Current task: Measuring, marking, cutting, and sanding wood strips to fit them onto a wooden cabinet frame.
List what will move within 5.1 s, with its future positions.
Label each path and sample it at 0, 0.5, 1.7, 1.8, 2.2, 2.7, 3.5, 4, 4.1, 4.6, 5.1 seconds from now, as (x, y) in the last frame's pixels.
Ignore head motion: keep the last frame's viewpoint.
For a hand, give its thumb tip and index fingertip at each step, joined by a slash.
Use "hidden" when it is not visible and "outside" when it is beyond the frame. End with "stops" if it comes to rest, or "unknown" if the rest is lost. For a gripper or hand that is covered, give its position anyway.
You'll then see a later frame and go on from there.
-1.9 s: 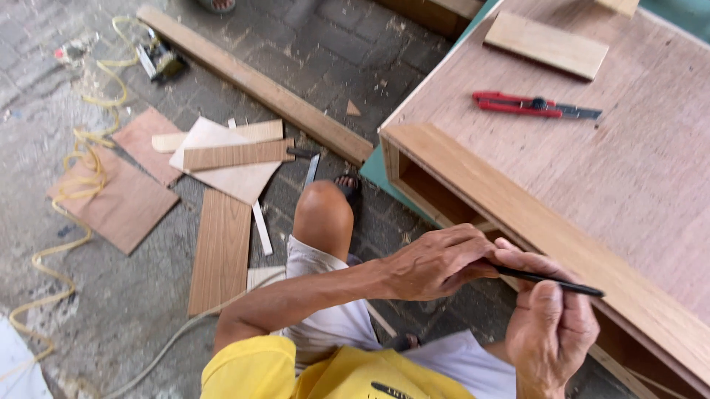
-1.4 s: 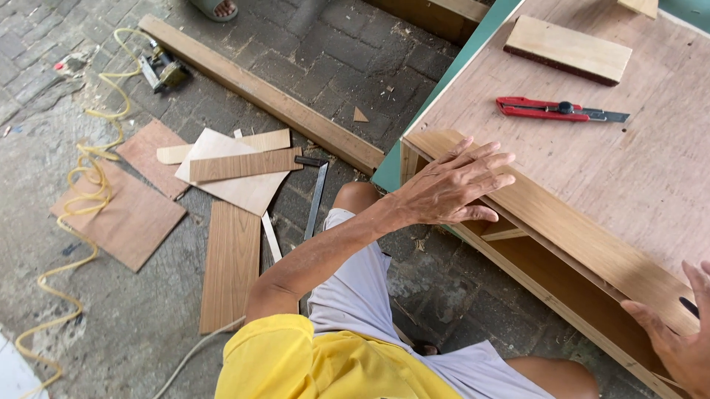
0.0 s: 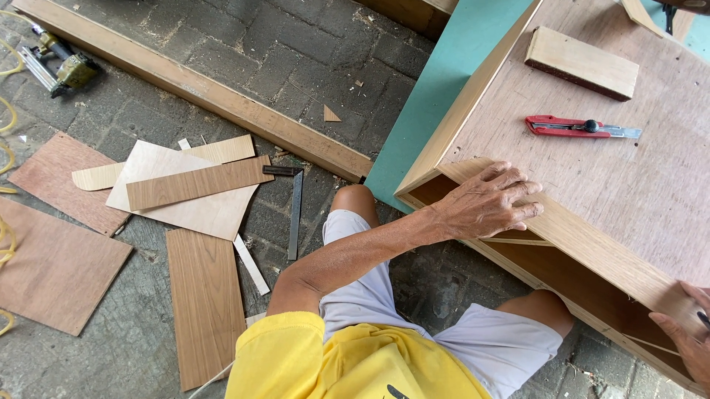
long wood-grain strip with mitered end: (610, 260) (612, 264) (624, 272) (621, 275) (626, 264) (620, 240) (607, 217) (606, 215) (606, 213) (636, 210) (701, 291)
black pen: (703, 319) (699, 322) (548, 246) (548, 246) (548, 242) (546, 238) (548, 237) (546, 237) (545, 235) stops
left hand: (522, 226)/(538, 206) (516, 224)/(528, 205) (481, 207)/(482, 192) (437, 184)/(426, 170) (430, 168)/(426, 167) (403, 155)/(407, 166) (436, 160)/(424, 140) (443, 163)/(427, 131) (441, 159)/(429, 129) (441, 170)/(450, 164) (445, 173)/(450, 172)
right hand: (656, 316)/(679, 285) (651, 318)/(675, 287) (525, 229)/(529, 211) (522, 229)/(529, 212) (522, 228)/(531, 209) (521, 224)/(531, 209) (522, 225)/(532, 215) (522, 227)/(533, 215) (522, 225)/(532, 214) (513, 215)/(530, 204) (523, 224)/(531, 210)

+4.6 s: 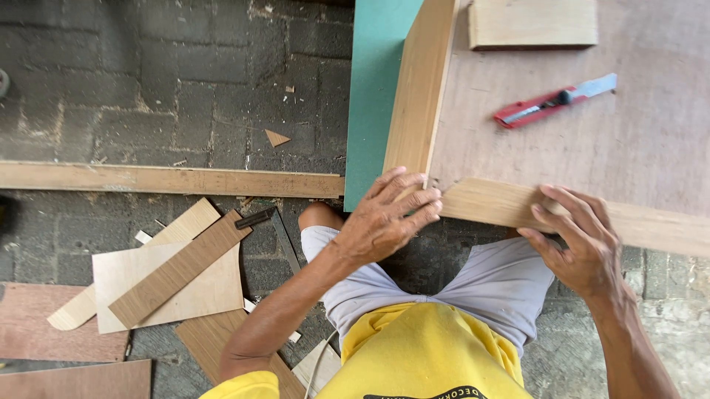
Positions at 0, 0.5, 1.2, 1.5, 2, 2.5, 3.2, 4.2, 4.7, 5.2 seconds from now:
long wood-grain strip with mitered end: (666, 229) outside (695, 269) (690, 276) (681, 270) (675, 268) (662, 260) (624, 242) (608, 224) (594, 213)
black pen: (559, 234) (559, 234) (509, 230) (507, 229) (488, 228) (489, 228) (485, 224) hidden hidden (480, 226)
left hand: (433, 213)/(440, 205) (438, 214)/(442, 211) (432, 221)/(431, 196) (428, 225)/(421, 211) (431, 223)/(424, 218) (434, 236)/(427, 226) (443, 234)/(416, 207) (440, 226)/(404, 201) (429, 220)/(403, 198) (423, 215)/(422, 199)
right hand: (522, 226)/(536, 212) (534, 233)/(539, 218) (472, 231)/(467, 224) (472, 231)/(473, 228) (473, 228)/(474, 226) (474, 225)/(474, 223) (473, 225)/(473, 222) (458, 218)/(462, 213) (459, 213)/(451, 198) (455, 214)/(457, 199)

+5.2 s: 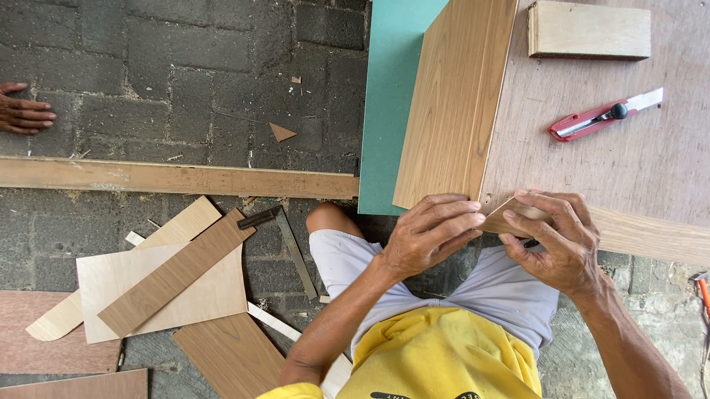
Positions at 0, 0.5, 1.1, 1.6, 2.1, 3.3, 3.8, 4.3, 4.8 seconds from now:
long wood-grain strip with mitered end: (677, 242) outside (706, 248) (696, 227) outside outside outside outside outside
black pen: (532, 244) (532, 242) (531, 240) (561, 230) (575, 240) (694, 276) (655, 219) (669, 218) (670, 214)
left hand: (477, 232)/(481, 217) (480, 231)/(496, 226) (486, 238)/(484, 204) (498, 236)/(501, 216) (490, 227)/(501, 225) (490, 248)/(503, 233) (541, 251)/(517, 229) (534, 226)/(482, 236) (518, 223)/(471, 230)
right hand: (504, 229)/(507, 214) (504, 230)/(508, 219) (515, 227)/(512, 222) (504, 227)/(511, 214) (523, 230)/(520, 214) (672, 277)/(677, 250) (638, 246)/(651, 227) (651, 241)/(660, 216) (648, 236)/(675, 217)

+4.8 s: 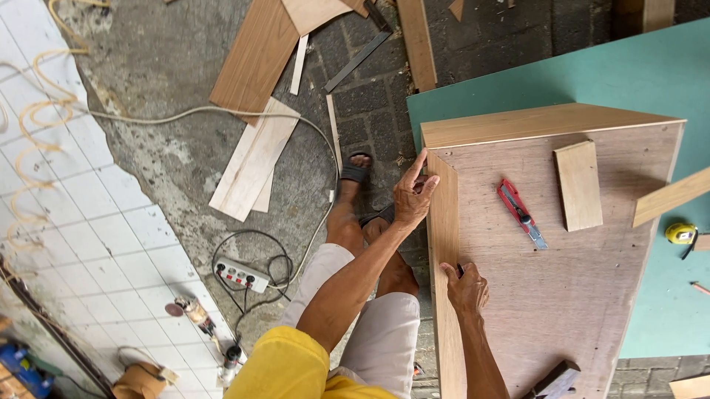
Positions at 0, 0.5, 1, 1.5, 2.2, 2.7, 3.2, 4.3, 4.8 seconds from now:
long wood-grain strip with mitered end: (448, 327) (445, 315) (445, 314) (446, 318) (448, 308) (444, 340) (448, 361) (446, 355) (448, 352)
black pen: (460, 272) (460, 270) (459, 269) (458, 268) (459, 287) outside outside outside outside
left hand: (434, 178)/(422, 152) (434, 170)/(422, 147) (434, 169)/(424, 152) (436, 201)/(424, 182) (434, 296)/(430, 289) (438, 270)/(422, 248) (446, 296)/(434, 281) (445, 293)/(433, 283) (446, 301)/(436, 290)
right hand: (444, 263)/(459, 276) (444, 262)/(461, 276) (443, 260)/(460, 275) (441, 260)/(458, 273) (447, 263)/(473, 263) outside outside outside outside

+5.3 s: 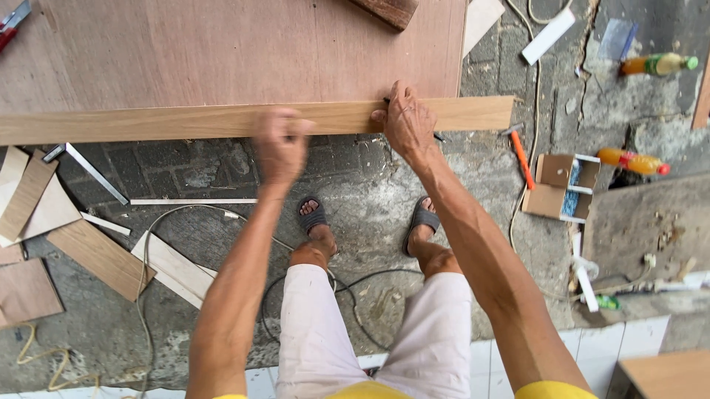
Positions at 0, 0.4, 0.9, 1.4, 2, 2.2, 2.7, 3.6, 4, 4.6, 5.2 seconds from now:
long wood-grain strip with mitered end: (233, 121) (217, 122) (245, 105) (240, 101) (238, 100) (239, 100) (238, 100) (241, 80) (240, 51) outside (178, 10)
black pen: (413, 119) (387, 103) (496, 102) (488, 95) (485, 97) (485, 97) (487, 99) (456, 65) (377, 34) stops
left hand: (311, 117)/(297, 118) (369, 134)/(367, 116) (379, 136)/(373, 117) (379, 142)/(374, 125) (379, 142)/(374, 124) (380, 142)/(375, 126) (379, 142)/(374, 125) (382, 148)/(372, 123) (378, 136)/(377, 93) (365, 94)/(370, 74) (305, 265)/(302, 267)
right hand: (371, 117)/(393, 101) (378, 118)/(392, 101) (486, 104)/(469, 111) (465, 128)/(465, 129) (462, 130)/(461, 131) (462, 131)/(462, 132) (463, 132)/(463, 132) (440, 120)/(442, 114) (373, 94)/(386, 49) (436, 138)/(430, 99) (366, 156)/(359, 129)

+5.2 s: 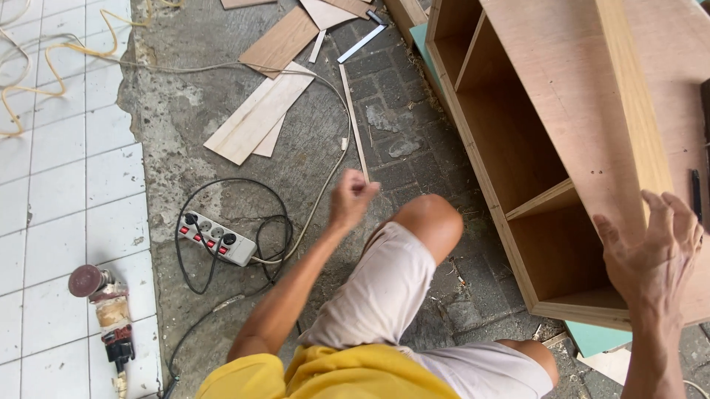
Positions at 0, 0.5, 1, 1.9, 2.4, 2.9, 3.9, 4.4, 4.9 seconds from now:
long wood-grain strip with mitered end: (621, 50) (611, 61) (611, 61) (611, 61) (611, 61) (611, 61) (611, 61) (586, 55) (560, 44)
red utility knife: outside outside outside outside outside (556, 159) outside (557, 311) (546, 207)
metal try square with black handle: (367, 39) (367, 39) (367, 39) (375, 34) (381, 31) outside outside (642, 245) (617, 144)
left hand: (377, 187)/(370, 186) (356, 138)/(353, 141) (362, 73)/(353, 63) unknown
right hand: (598, 215)/(647, 192) (506, 72)/(523, 67) outside outside outside (532, 162)/(533, 160) outside (532, 291)/(566, 303) (537, 201)/(561, 203)

